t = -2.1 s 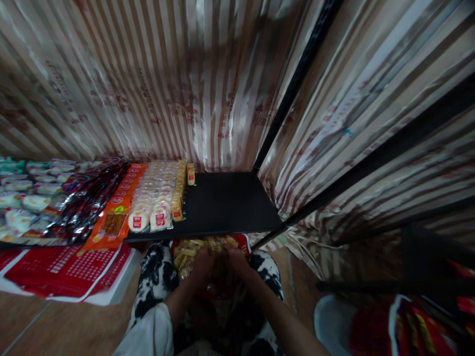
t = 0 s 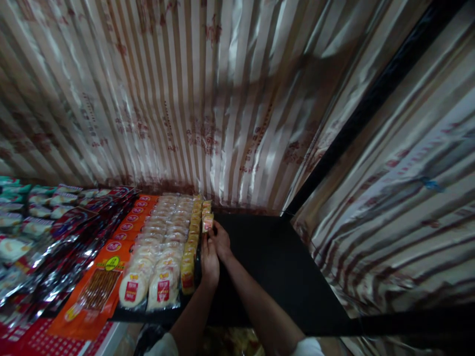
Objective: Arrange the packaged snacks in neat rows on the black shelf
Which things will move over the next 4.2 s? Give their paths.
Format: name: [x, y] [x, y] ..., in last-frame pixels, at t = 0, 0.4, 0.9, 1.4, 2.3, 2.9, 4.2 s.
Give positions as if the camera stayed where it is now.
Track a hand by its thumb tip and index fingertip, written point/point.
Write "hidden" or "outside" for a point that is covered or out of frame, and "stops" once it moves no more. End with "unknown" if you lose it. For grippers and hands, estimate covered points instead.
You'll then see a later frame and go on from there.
small yellow snack packet with red label: hidden hidden hidden hidden hidden [215, 354] [208, 233]
left hand: [208, 241]/[211, 233] [209, 235]/[209, 228] [208, 236]/[208, 228] [218, 286]/[222, 275] [192, 344]/[193, 330] outside/[205, 327] [212, 254]/[210, 243]
right hand: [210, 230]/[209, 221] [210, 228]/[210, 219] [209, 229]/[211, 218] [225, 267]/[222, 258] [204, 349]/[195, 330] outside [212, 235]/[210, 227]

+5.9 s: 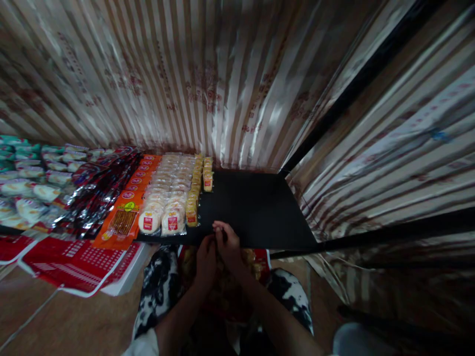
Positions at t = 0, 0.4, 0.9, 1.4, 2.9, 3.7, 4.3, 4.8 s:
small yellow snack packet with red label: hidden hidden [206, 273] [212, 262] [209, 186] stops
left hand: [213, 242]/[218, 237] [199, 287]/[206, 272] [203, 278]/[203, 267] [207, 250]/[204, 266] [213, 200]/[211, 193] [209, 202]/[211, 195] [207, 263]/[211, 259] unknown
right hand: [219, 229]/[213, 224] [218, 283]/[211, 269] [221, 271]/[214, 262] [222, 260]/[216, 245] [212, 187]/[213, 180] [211, 191]/[213, 184] [214, 254]/[208, 254] [217, 256]/[209, 249]

